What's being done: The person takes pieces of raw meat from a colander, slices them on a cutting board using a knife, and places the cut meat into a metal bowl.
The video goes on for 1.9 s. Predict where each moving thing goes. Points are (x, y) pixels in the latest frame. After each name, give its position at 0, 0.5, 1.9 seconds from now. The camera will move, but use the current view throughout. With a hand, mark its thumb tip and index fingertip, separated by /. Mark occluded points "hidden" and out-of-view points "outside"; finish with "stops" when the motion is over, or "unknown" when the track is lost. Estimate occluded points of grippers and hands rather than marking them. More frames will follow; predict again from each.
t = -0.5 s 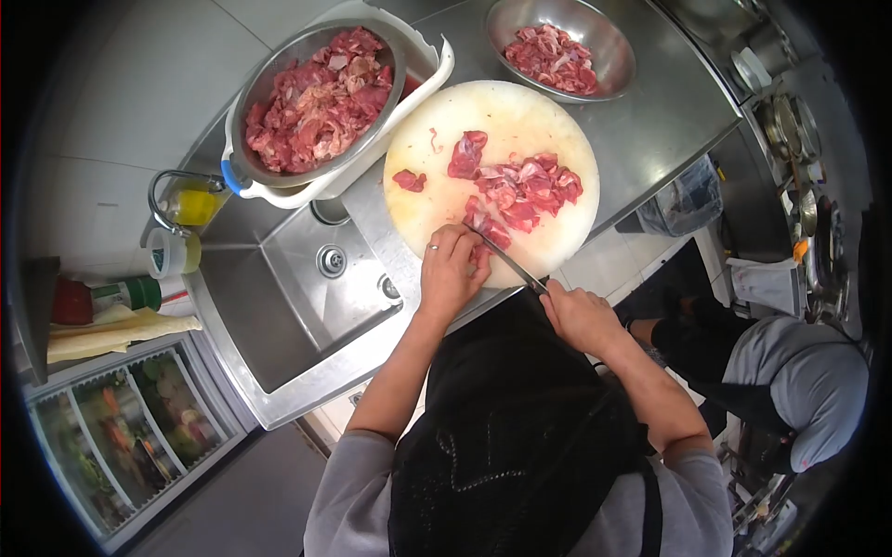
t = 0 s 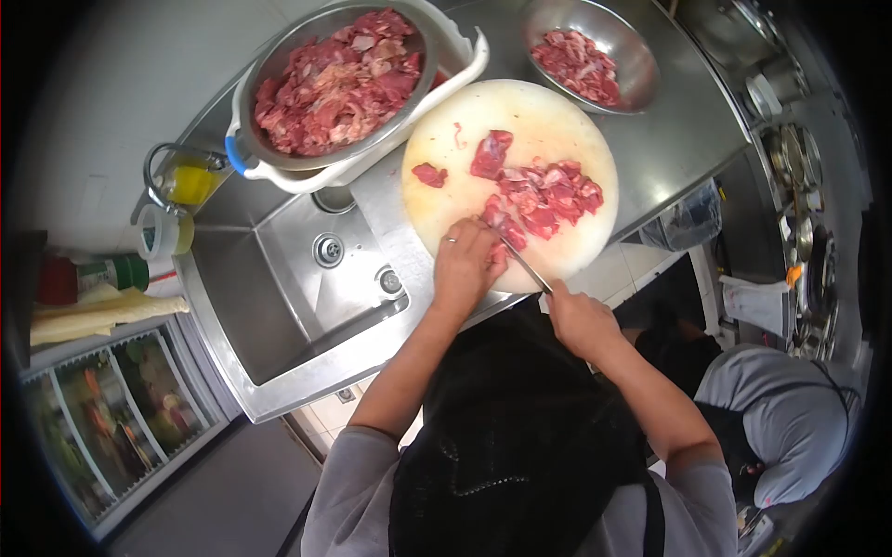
kitchen knife: (527, 266) (511, 247) (611, 221)
piece of raw meat: (498, 252) (496, 250) (499, 199)
left hand: (496, 248)/(495, 235) (498, 249)/(496, 240) (484, 180)/(479, 159)
right hand: (552, 298)/(556, 293) (545, 287)/(551, 282) (634, 267)/(638, 262)

